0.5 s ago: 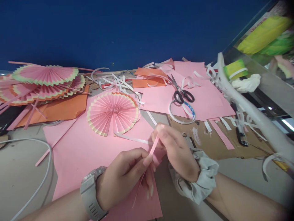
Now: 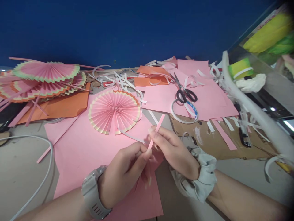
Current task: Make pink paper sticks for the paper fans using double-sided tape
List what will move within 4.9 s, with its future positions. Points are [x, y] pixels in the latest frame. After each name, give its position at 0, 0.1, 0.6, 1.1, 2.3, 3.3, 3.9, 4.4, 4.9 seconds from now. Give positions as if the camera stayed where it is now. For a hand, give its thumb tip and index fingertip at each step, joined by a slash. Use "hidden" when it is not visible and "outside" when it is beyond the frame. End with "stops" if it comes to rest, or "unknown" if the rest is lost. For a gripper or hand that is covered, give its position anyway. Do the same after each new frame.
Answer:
pink paper stick: [149, 151] [148, 151] [147, 151] [150, 159] [155, 141] [166, 134] [169, 131] [189, 133] [191, 131]
left hand: [150, 149]/[151, 164] [150, 149]/[151, 166] [150, 149]/[153, 167] [155, 159]/[152, 180] [149, 149]/[153, 169] [146, 150]/[152, 161] [144, 149]/[152, 164] [141, 149]/[147, 164] [143, 148]/[145, 169]
right hand: [150, 130]/[157, 146] [148, 132]/[155, 148] [150, 129]/[157, 146] [148, 145]/[155, 161] [149, 137]/[154, 153] [147, 137]/[155, 153] [149, 137]/[155, 155] [154, 136]/[163, 152] [146, 145]/[155, 166]

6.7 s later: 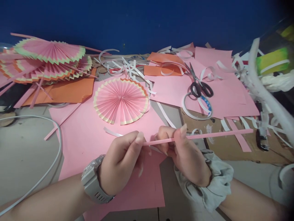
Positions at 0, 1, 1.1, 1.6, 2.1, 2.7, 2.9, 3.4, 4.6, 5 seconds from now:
pink paper stick: [195, 137] [166, 127] [165, 127] [189, 124] [195, 123] [170, 122] [180, 123] outside [148, 176] [175, 192]
white tape backing strip: [120, 135] [120, 135] [120, 135] [120, 135] [120, 135] [120, 135] [120, 135] [120, 135] [131, 156] [144, 170]
left hand: [141, 135]/[148, 157] [141, 131]/[139, 152] [140, 132]/[138, 152] [141, 136]/[142, 150] [140, 136]/[147, 147] [148, 148]/[143, 166] [153, 149]/[147, 166] [177, 210]/outside unknown
right hand: [181, 125]/[169, 153] [180, 106]/[188, 126] [188, 100]/[197, 119] [172, 132]/[168, 145] [166, 126]/[177, 149] [241, 81]/[233, 105] [168, 126]/[170, 143] [265, 74]/[246, 88] [167, 158]/[151, 150] [167, 150]/[156, 150]

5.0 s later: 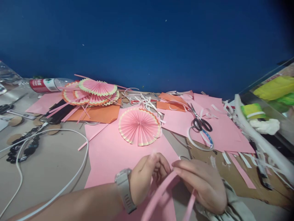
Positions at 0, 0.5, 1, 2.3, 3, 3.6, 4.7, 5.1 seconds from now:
pink paper stick: [191, 206] [181, 136] [160, 163] [166, 177] [165, 182] [157, 192] stops
pink paper stick: hidden hidden hidden [132, 175] [145, 181] [146, 193] stops
white tape backing strip: [163, 187] [177, 139] [178, 142] stops
left hand: [160, 152]/[171, 177] [176, 178]/[182, 196] [184, 205]/[172, 208] [125, 179]/[124, 179] [147, 193]/[149, 160] [151, 203]/[147, 157] [139, 180]/[150, 164] [143, 187]/[154, 166]
right hand: [181, 171]/[172, 169] [189, 146]/[185, 135] [161, 167]/[160, 174] [161, 173]/[152, 167] [156, 185]/[158, 188] [155, 193]/[155, 151] [187, 145]/[185, 139] [194, 134]/[202, 139]

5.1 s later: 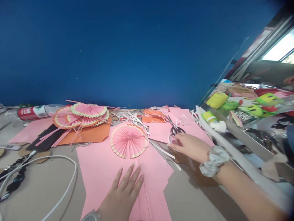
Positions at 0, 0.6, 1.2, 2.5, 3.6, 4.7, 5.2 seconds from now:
roll of double-sided tape: [176, 141] [171, 141] [142, 190] [134, 182] [136, 180] [140, 174] [148, 182]
left hand: [138, 199]/[145, 175] [140, 195]/[144, 177] [146, 209]/[145, 219] [123, 172]/[130, 173] [140, 200]/[141, 201] [130, 178]/[137, 184] [134, 178]/[145, 188]
right hand: [172, 141]/[179, 144] [183, 132]/[181, 143] [150, 173]/[144, 169] [169, 146]/[168, 150] [149, 196]/[139, 187] [157, 161]/[154, 151] [155, 179]/[150, 182]

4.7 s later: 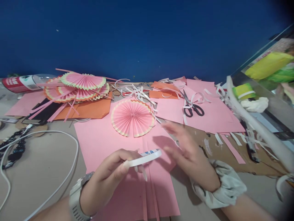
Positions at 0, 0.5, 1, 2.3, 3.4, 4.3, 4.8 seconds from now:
roll of double-sided tape: [143, 158] [154, 168] [153, 169] [133, 161] [120, 164] [137, 186] [125, 157]
left hand: [130, 162]/[139, 170] [136, 163]/[150, 174] [141, 174]/[148, 193] [140, 175]/[151, 169] [129, 176]/[129, 184] [150, 165]/[155, 192] [140, 168]/[142, 182]
right hand: [167, 143]/[164, 131] [165, 167]/[156, 168] [158, 160]/[152, 162] [153, 171]/[151, 174] [156, 150]/[156, 151] [142, 135]/[147, 136] [198, 204]/outside

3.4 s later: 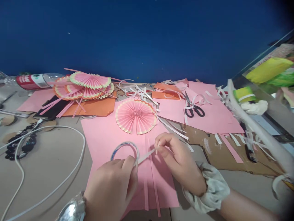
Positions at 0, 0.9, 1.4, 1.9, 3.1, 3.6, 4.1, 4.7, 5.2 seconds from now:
roll of double-sided tape: [125, 158] [141, 177] [131, 150] [131, 140] [152, 152] [135, 134] [137, 133] [140, 134] [141, 135]
black-handled scissors: [192, 106] [192, 106] [192, 106] [192, 106] [243, 96] [177, 127] [167, 138] [168, 139] [170, 139]
left hand: [133, 169]/[132, 176] [153, 159]/[157, 182] [144, 160]/[146, 172] [137, 152]/[141, 163] [160, 170]/[161, 167] [144, 143]/[148, 152] [145, 139]/[148, 147] [151, 146]/[158, 148] [150, 147]/[148, 160]
right hand: [159, 145]/[158, 147] [145, 132]/[150, 133] [195, 181]/[193, 205] unknown

